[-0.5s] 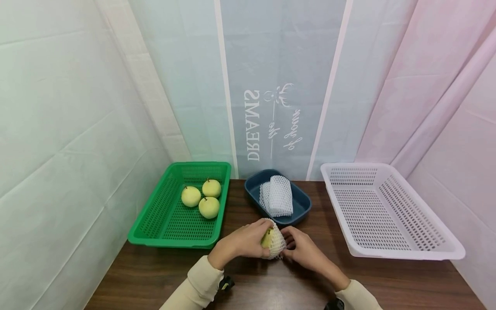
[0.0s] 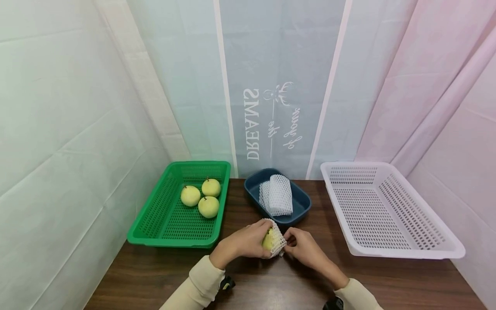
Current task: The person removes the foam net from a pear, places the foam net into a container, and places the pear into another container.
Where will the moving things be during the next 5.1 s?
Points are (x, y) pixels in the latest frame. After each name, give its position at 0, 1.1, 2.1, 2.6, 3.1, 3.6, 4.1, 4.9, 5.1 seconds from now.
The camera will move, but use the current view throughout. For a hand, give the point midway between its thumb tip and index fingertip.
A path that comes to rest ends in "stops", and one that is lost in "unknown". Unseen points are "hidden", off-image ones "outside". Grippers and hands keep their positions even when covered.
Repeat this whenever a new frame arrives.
yellow-green pear: (270, 239) (265, 234) (259, 225) (257, 220) (252, 213) (245, 206) (236, 200) (221, 193) (216, 192)
white foam net: (277, 239) (276, 236) (270, 237) (272, 233) (274, 227) (276, 215) (277, 203) (275, 192) (276, 190)
left hand: (277, 244) (274, 239) (265, 228) (264, 224) (259, 216) (253, 208) (243, 201) (227, 193) (223, 192)
right hand: (288, 248) (288, 247) (283, 244) (284, 233) (289, 225) (294, 214) (295, 203) (291, 193) (292, 192)

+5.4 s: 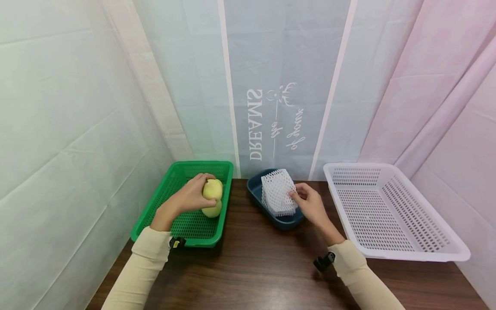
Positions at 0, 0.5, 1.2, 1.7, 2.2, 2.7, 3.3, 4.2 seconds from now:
yellow-green pear: (212, 190) (203, 191) (193, 195) (189, 201) (189, 206) (189, 209) (190, 209) hidden
left hand: (218, 191) (209, 191) (199, 194) (196, 199) (196, 205) stops

